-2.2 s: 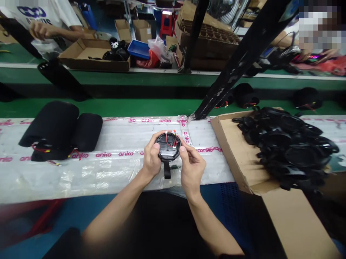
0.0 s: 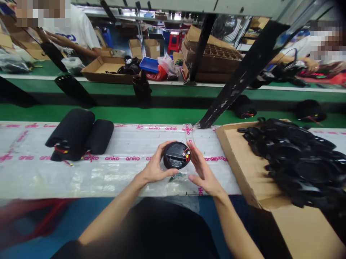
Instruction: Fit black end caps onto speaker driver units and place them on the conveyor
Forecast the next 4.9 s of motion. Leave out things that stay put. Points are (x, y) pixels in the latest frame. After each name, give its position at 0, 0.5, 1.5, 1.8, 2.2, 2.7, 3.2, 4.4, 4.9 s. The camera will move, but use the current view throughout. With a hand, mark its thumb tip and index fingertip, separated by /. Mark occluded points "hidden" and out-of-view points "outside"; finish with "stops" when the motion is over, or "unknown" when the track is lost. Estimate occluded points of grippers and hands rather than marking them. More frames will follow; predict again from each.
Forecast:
black cylindrical speaker unit: (176, 156) (176, 160) (177, 161) (176, 162) (175, 163) (177, 162) (177, 162) (177, 165) (179, 162)
left hand: (179, 175)/(174, 143) (175, 168)/(170, 148) (185, 155)/(188, 151) (184, 156)/(187, 151) (184, 153)/(183, 154) (178, 150)/(173, 152) (172, 150)/(164, 152) (173, 153)/(163, 161) (175, 151)/(168, 155)
right hand: (187, 176)/(192, 143) (178, 168)/(183, 149) (187, 152)/(189, 153) (186, 156)/(187, 153) (185, 156)/(187, 153) (187, 152)/(186, 154) (187, 153)/(188, 156) (185, 156)/(186, 162) (209, 151)/(206, 157)

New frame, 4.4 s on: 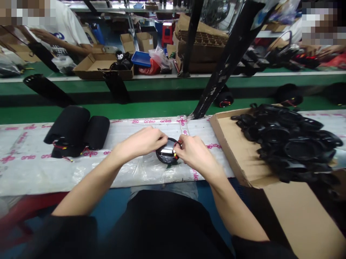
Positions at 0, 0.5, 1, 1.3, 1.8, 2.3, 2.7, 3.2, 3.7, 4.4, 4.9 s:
black cylindrical speaker unit: (168, 151) (169, 149) (170, 148) (172, 149) (172, 147) (173, 146) (173, 145) (173, 145) (172, 146) (170, 147) (165, 147)
black end cap with strap: hidden hidden (248, 131) (216, 140) (190, 162) (199, 148) (197, 148) (192, 145) (189, 145) (188, 146) (172, 146)
left hand: (165, 141)/(156, 148) (168, 139)/(160, 143) (168, 148)/(168, 146) (182, 158)/(178, 148) (180, 148)/(186, 144) (183, 147)/(184, 148) (183, 146)/(185, 147) (181, 147)/(184, 146) (180, 148)/(180, 147) (177, 147)/(180, 145) (169, 149)/(171, 144)
right hand: (178, 144)/(179, 149) (200, 137)/(198, 144) (245, 137)/(245, 140) (220, 150)/(220, 149) (192, 168)/(189, 148) (209, 147)/(197, 136) (202, 158)/(197, 135) (198, 151)/(191, 131) (195, 152)/(188, 131) (184, 157)/(187, 130) (174, 159)/(173, 130)

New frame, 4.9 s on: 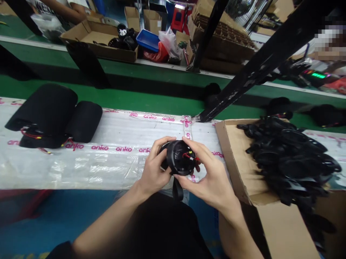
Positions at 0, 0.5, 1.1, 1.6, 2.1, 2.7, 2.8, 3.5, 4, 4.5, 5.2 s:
black cylindrical speaker unit: (171, 156) (173, 157) (176, 158) (176, 156) (177, 156) (176, 156) (175, 156) (175, 157) (177, 158) (173, 157) (161, 100)
black end cap with strap: (181, 158) (174, 157) (176, 157) (176, 155) (177, 155) (176, 155) (175, 155) (175, 156) (178, 156) (173, 156) (161, 88)
black end cap with strap: hidden hidden hidden hidden hidden hidden hidden (263, 148) (190, 162) (189, 161) (186, 161)
left hand: (174, 159)/(178, 153) (166, 152)/(173, 140) (166, 148)/(173, 142) (166, 148)/(169, 144) (164, 148)/(175, 141) (165, 148)/(176, 140) (166, 148)/(176, 141) (172, 166)/(171, 136) (191, 161)/(187, 160) (175, 182)/(172, 136) (164, 121)/(157, 97)
right hand: (180, 171)/(184, 138) (171, 168)/(191, 141) (187, 163)/(191, 153) (185, 163)/(193, 153) (186, 161)/(188, 154) (185, 160)/(187, 154) (185, 160)/(186, 154) (275, 145)/(271, 142) (196, 157)/(192, 152) (189, 174)/(195, 148) (191, 168)/(197, 155)

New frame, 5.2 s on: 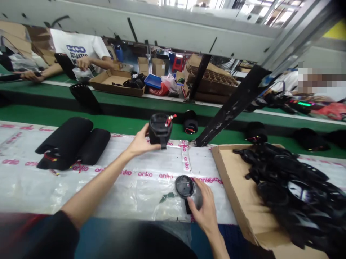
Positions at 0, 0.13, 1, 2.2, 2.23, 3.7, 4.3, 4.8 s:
black cylindrical speaker unit: (160, 129) (157, 127) (142, 109) stops
black cylindrical speaker unit: (190, 122) (190, 122) (189, 120) (170, 176) (170, 176) (169, 177) (166, 180) (169, 183)
black end cap with strap: (160, 121) (157, 118) (141, 99) stops
black end cap with strap: (184, 186) (184, 185) (184, 186) (190, 179) stops
right hand: (190, 195)/(195, 180) (191, 195)/(194, 181) (182, 203)/(194, 178) (171, 189)/(182, 159) (171, 189)/(182, 160) (176, 190)/(188, 172) (173, 188)/(171, 187) (175, 190)/(169, 193)

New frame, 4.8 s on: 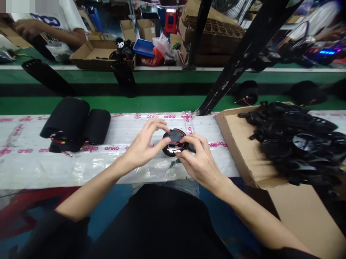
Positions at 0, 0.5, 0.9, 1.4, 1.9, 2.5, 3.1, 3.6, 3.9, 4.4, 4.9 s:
left hand: (171, 141)/(172, 135) (179, 134)/(184, 131) (179, 135)/(184, 128) (169, 131)/(161, 139) (169, 130)/(166, 134) (176, 130)/(177, 130) (172, 129)/(170, 133) (170, 128)/(175, 128) (162, 145)/(166, 145) (163, 141)/(167, 150) (169, 149)/(166, 152)
right hand: (182, 154)/(176, 156) (190, 130)/(188, 133) (183, 134)/(186, 137) (185, 134)/(187, 136) (184, 135)/(187, 135) (183, 134)/(186, 135) (185, 131)/(188, 139) (185, 142)/(184, 144) (184, 142)/(183, 145) (183, 142)/(184, 145) (181, 140)/(185, 146)

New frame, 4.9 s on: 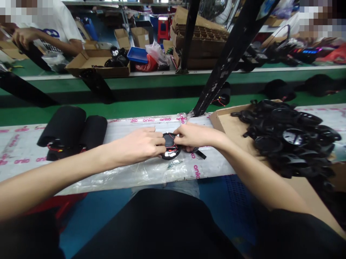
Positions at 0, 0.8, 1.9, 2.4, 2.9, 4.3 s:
black end cap with strap: (191, 147) (193, 142) (194, 158) (192, 163) (197, 155) (198, 157)
left hand: (163, 151)/(161, 154) (161, 146)/(154, 145) (174, 146)/(163, 155) (183, 144)/(179, 144) (184, 143)/(180, 143) (179, 145)/(175, 146)
right hand: (175, 142)/(179, 147) (191, 146)/(188, 132) (198, 156)/(191, 144) (193, 165)/(191, 149) (203, 153)/(193, 141) (202, 151)/(189, 142)

